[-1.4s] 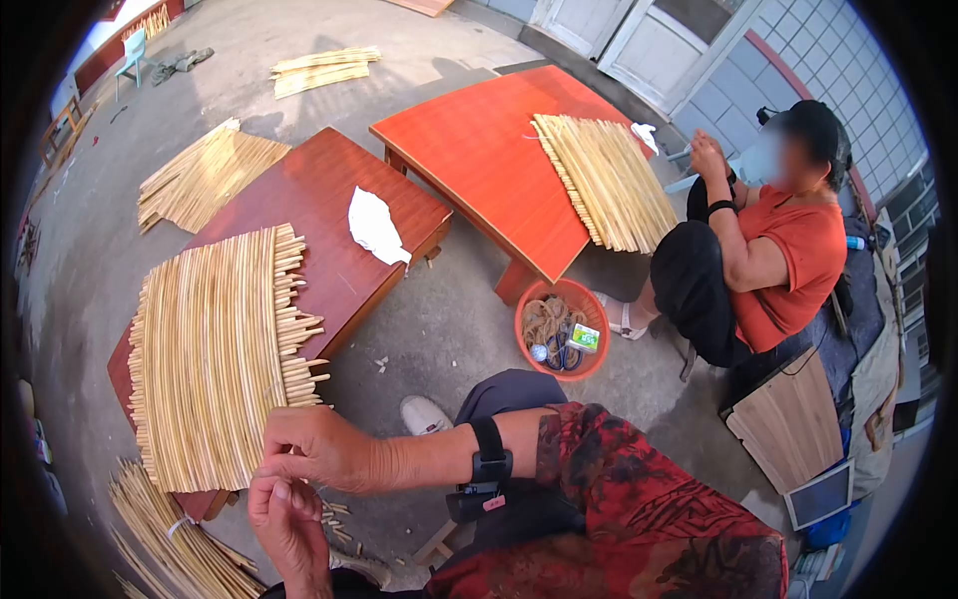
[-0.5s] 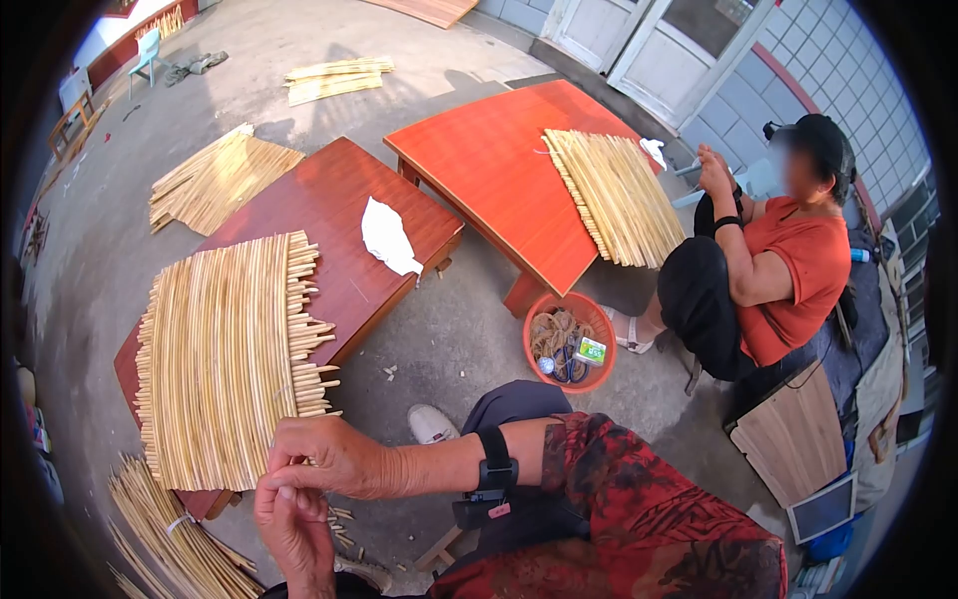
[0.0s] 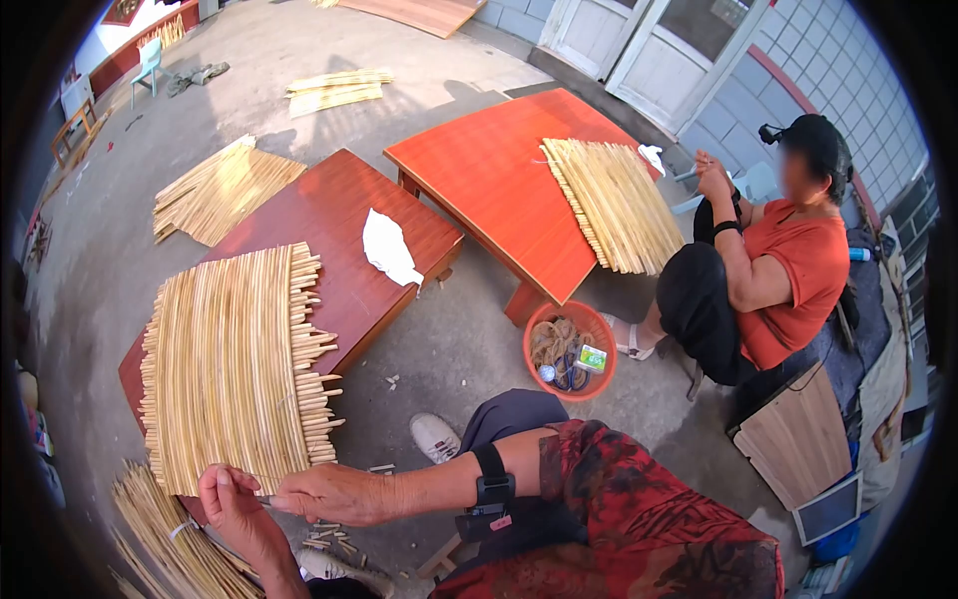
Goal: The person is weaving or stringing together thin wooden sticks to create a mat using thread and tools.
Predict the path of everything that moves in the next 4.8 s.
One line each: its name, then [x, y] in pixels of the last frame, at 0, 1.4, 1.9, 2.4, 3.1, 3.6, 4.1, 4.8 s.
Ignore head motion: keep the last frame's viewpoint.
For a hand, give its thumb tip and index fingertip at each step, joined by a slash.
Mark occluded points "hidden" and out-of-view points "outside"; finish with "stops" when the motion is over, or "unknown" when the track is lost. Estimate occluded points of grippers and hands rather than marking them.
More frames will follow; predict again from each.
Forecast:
thin thread: [260, 499] [211, 478] [225, 479] [225, 476] outside hidden outside outside
left hand: [225, 468]/[229, 465] [209, 485]/[210, 483] [222, 478]/[223, 476] [221, 477]/[223, 475] outside unknown
right hand: [280, 501]/[292, 511] [369, 305]/[357, 306] [376, 304]/[376, 303] [380, 306]/[378, 300] outside outside outside outside

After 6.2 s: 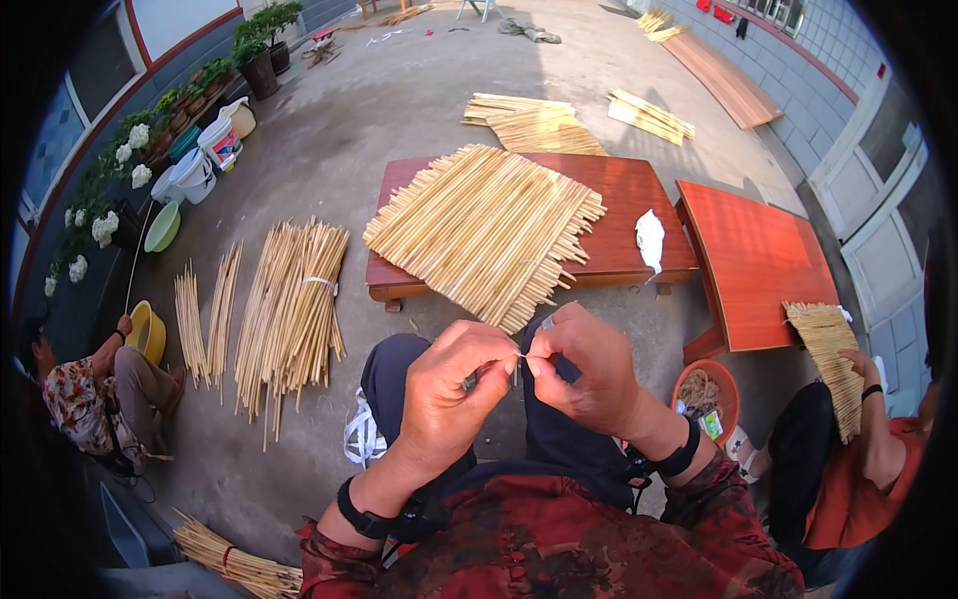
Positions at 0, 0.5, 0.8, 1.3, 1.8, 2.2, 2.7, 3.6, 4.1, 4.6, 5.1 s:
sewing needle: [522, 359] [551, 568] [535, 573] [507, 581] [504, 403] [507, 399] [517, 392] [508, 386] [481, 382] [466, 364] [473, 358]
thin thread: [518, 358] [467, 424] [457, 492] [481, 411] [495, 362] [500, 366] [517, 344] [504, 340] [476, 351] [452, 355] [460, 350]
left hand: [504, 366]/[513, 361] outside outside [467, 510]/[481, 497] [480, 380]/[490, 367] [494, 376]/[503, 365] [502, 365]/[509, 356] [484, 355]/[492, 346] [467, 363]/[468, 353] [445, 357]/[442, 353] [457, 356]/[455, 352]
right hand: [535, 350]/[542, 345] [561, 458]/[521, 429] [553, 538]/[494, 504] [570, 450]/[542, 411] [496, 379]/[470, 335] [514, 369]/[501, 361] [579, 295]/[542, 307] [566, 287]/[546, 308] [489, 375]/[479, 367] [482, 366]/[474, 355] [481, 367]/[476, 357]

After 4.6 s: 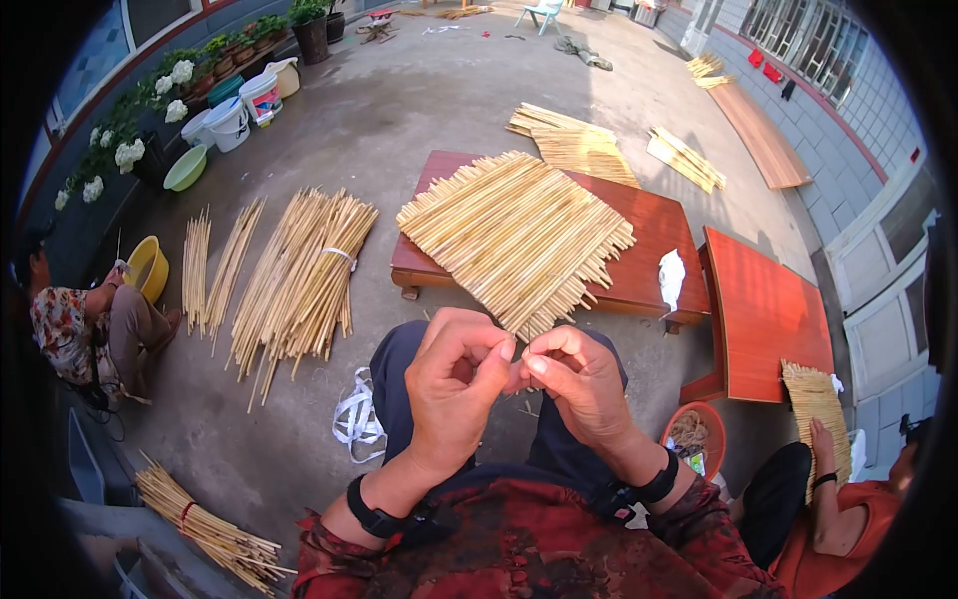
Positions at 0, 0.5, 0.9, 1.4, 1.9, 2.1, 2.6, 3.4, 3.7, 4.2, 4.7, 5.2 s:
sewing needle: [519, 359] [526, 355] [530, 349] [527, 340] [525, 335] [525, 333] [523, 332] [521, 332] [520, 332] [546, 349] [593, 373] [614, 384]
thin thread: [515, 347] [523, 344] [529, 342] [528, 332] [527, 327] [526, 325] [526, 324] [523, 325] [521, 325] [550, 342] [597, 349] [612, 345]
left hand: [507, 348]/[506, 344] [519, 349]/[518, 345] [524, 347]/[524, 342] [520, 342]/[522, 339] [520, 341]/[522, 338] [516, 339]/[518, 336] [520, 336]/[519, 333] [519, 338]/[518, 334] [517, 337]/[516, 333] [539, 353]/[544, 342] [588, 358]/[595, 347] [602, 346]/[608, 339]
right hand: [536, 363]/[528, 352] [534, 365]/[528, 355] [539, 363]/[534, 353] [538, 359]/[532, 351] [538, 355]/[531, 347] [539, 350]/[532, 343] [535, 350]/[528, 343] [533, 351]/[528, 342] [532, 351]/[525, 344] [546, 353]/[537, 344] [601, 361]/[587, 330] [607, 337]/[612, 332]

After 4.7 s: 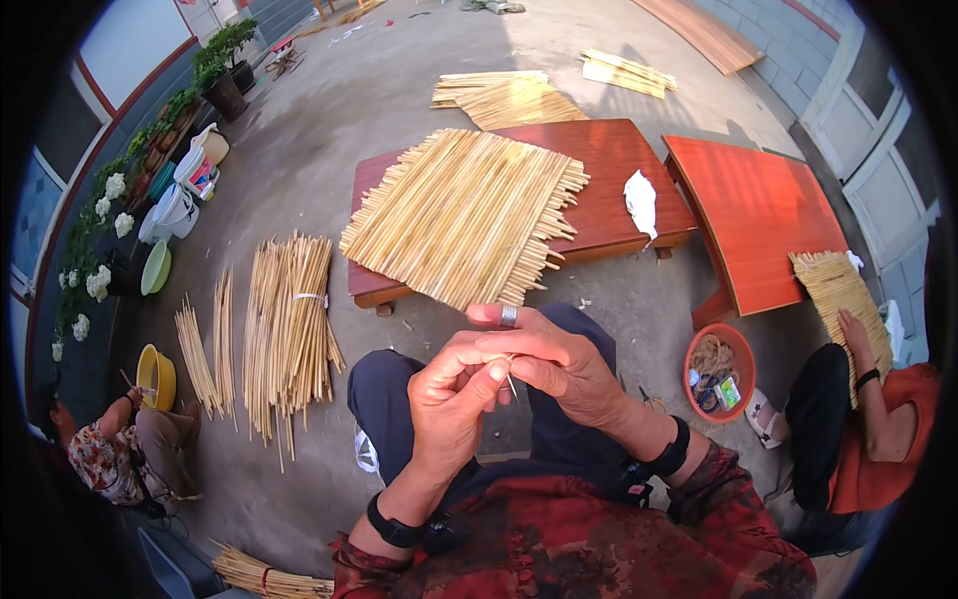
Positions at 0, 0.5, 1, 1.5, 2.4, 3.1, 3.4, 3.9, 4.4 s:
orange-handled scissors: [651, 400] [651, 400] [651, 400] [638, 392] [441, 392] [354, 450] [372, 438] [388, 424] [393, 421]
sewing needle: [512, 386] [543, 391] [508, 372] [538, 327] hidden hidden hidden hidden hidden
thin thread: [507, 359] [529, 346] [517, 370] [548, 330] [389, 366] [357, 399] [369, 387] [372, 384] [380, 383]
left hand: [501, 370]/[506, 356] [515, 352]/[523, 340] [491, 343]/[494, 343] [536, 302]/[535, 305] [389, 376]/[386, 369] [350, 405]/[350, 396] [365, 397]/[367, 392] [371, 394]/[373, 386] unknown
right hand: [512, 374]/[485, 343] [520, 339]/[526, 329] [650, 385]/[649, 384] [644, 409]/[650, 403] [473, 398]/[445, 361] [408, 438]/[397, 391] [419, 434]/[408, 386] [432, 427]/[414, 380] [435, 429]/[418, 381]

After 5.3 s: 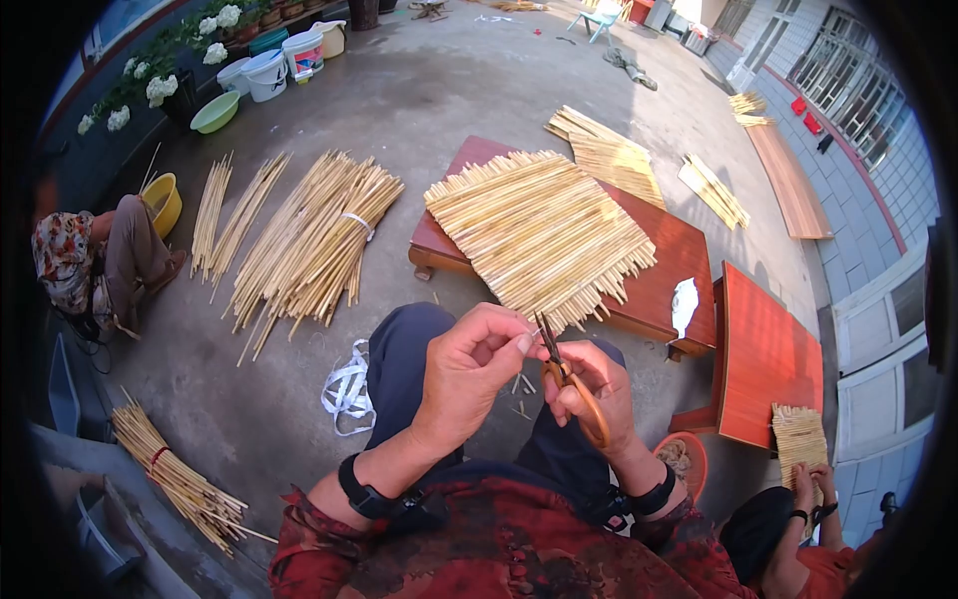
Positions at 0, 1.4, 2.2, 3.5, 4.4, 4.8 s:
orange-handled scissors: [563, 373] [662, 379] [588, 491] hidden hidden hidden
thin thread: [534, 334] [550, 339] [692, 376] [538, 368] [537, 344] [539, 349]
left hand: [525, 341]/[531, 335] [537, 348]/[543, 346] [684, 386]/[681, 383] [531, 372]/[542, 364] [517, 360]/[524, 347] [524, 358]/[533, 350]
right hand: [559, 394]/[548, 347] [647, 400]/[655, 390] [587, 494]/[589, 497] [541, 380]/[528, 350] [587, 332]/[570, 329] [527, 372]/[525, 361]

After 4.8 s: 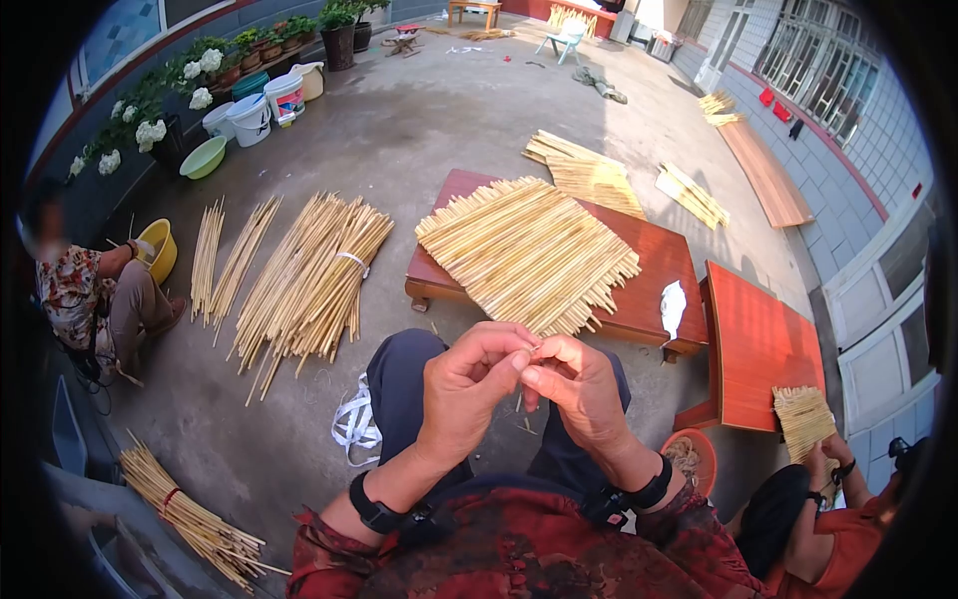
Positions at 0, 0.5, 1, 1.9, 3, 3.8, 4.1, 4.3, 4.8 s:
sewing needle: [519, 395] [539, 365] [542, 357] [545, 358] [540, 355] [550, 386] [557, 386] [558, 385] [566, 383]
thin thread: [534, 350] [536, 352] [540, 346] [543, 348] [540, 345] [550, 358] [557, 357] [558, 353] [561, 349]
left hand: [522, 358]/[529, 350] [529, 351]/[530, 344] [533, 348]/[535, 344] [538, 352]/[538, 351] [533, 348]/[534, 345] [546, 359]/[555, 349] [551, 356]/[560, 349] stops
right hand: [526, 372]/[524, 364] [548, 365]/[545, 356] [548, 364]/[545, 357] [550, 369]/[546, 362] [547, 366]/[543, 358] [556, 361]/[546, 346] [558, 353]/[558, 350] [558, 348]/[565, 344] [561, 344]/[566, 342]

